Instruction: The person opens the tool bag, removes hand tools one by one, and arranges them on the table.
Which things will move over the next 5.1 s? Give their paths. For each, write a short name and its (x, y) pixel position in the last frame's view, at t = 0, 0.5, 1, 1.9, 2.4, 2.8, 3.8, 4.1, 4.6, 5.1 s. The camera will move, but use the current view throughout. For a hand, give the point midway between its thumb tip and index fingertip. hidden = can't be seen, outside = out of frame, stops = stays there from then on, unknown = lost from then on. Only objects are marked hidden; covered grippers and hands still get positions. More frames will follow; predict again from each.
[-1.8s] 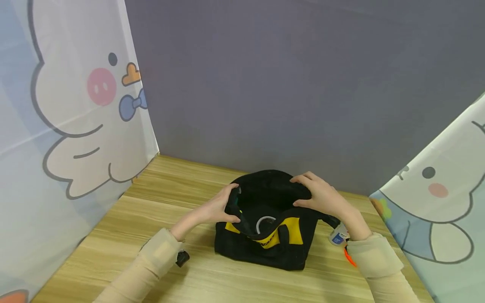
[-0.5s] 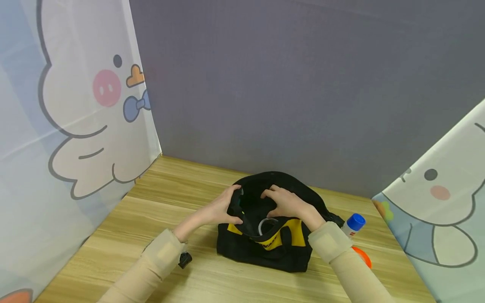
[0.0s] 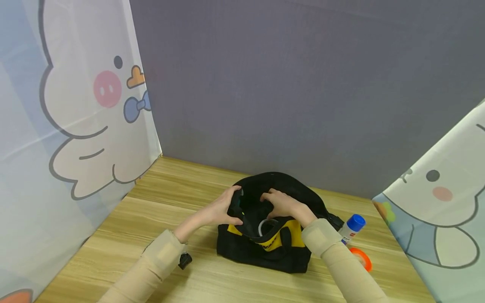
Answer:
white tape roll: (268, 228) (268, 228) (268, 228) (267, 229) (267, 227) (264, 225) (261, 217) (260, 214) (260, 211) (262, 207)
right hand: (264, 214) (269, 230) (267, 232) (265, 234) (264, 233) (261, 233) (256, 221) (256, 218) (257, 214) (258, 210)

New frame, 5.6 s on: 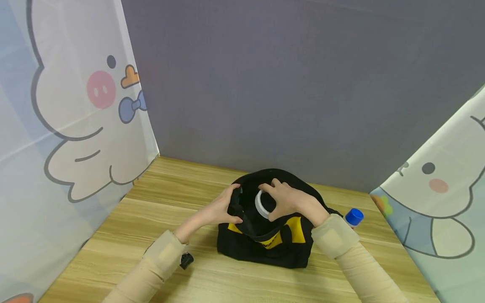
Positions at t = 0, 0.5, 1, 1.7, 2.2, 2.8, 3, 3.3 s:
white tape roll: (267, 204) (274, 202) (283, 202) (304, 205) (318, 209) (345, 216) (352, 217) (364, 218)
right hand: (264, 205) (272, 204) (281, 203) (302, 206) (318, 209) (341, 216) (350, 217) (362, 219)

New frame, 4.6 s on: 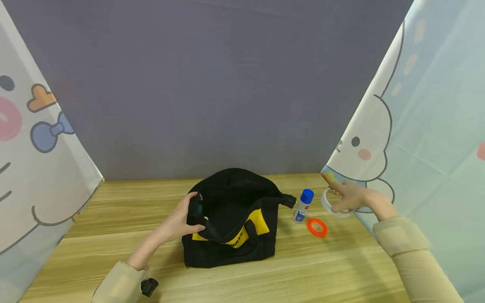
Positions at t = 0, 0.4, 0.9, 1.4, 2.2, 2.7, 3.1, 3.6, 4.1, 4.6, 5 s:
white tape roll: (336, 202) (338, 207) (341, 216) (343, 224) (342, 230) stops
right hand: (332, 194) (337, 206) (340, 218) (343, 224) (342, 231) (341, 232) (340, 232) (343, 221) (331, 200) (307, 190) (287, 188)

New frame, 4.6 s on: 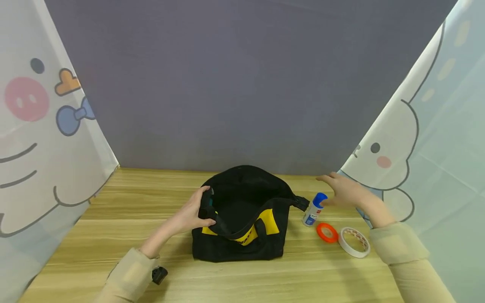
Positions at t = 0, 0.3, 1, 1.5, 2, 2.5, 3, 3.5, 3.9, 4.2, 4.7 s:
right hand: (321, 194) (301, 190) (259, 194) (231, 206) (221, 213) (216, 218) (211, 220) (207, 221) (210, 222) (224, 221) (228, 221)

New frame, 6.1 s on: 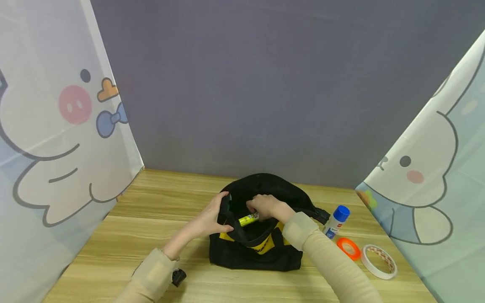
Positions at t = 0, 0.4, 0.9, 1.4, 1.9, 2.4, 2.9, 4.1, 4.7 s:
yellow glue stick: (251, 218) (254, 212) (261, 204) (273, 199) (298, 202) (316, 212) (336, 222) (335, 244) (334, 246)
right hand: (256, 221) (261, 216) (269, 208) (281, 203) (307, 207) (327, 219) (347, 231) (345, 250) (343, 245)

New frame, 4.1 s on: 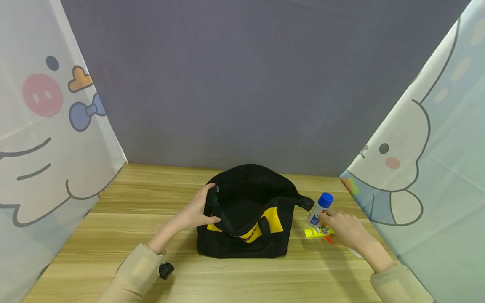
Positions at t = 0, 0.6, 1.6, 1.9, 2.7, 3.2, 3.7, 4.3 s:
right hand: (329, 237) (327, 232) (320, 228) (320, 228) (327, 217) (322, 206) (293, 200) (256, 199)

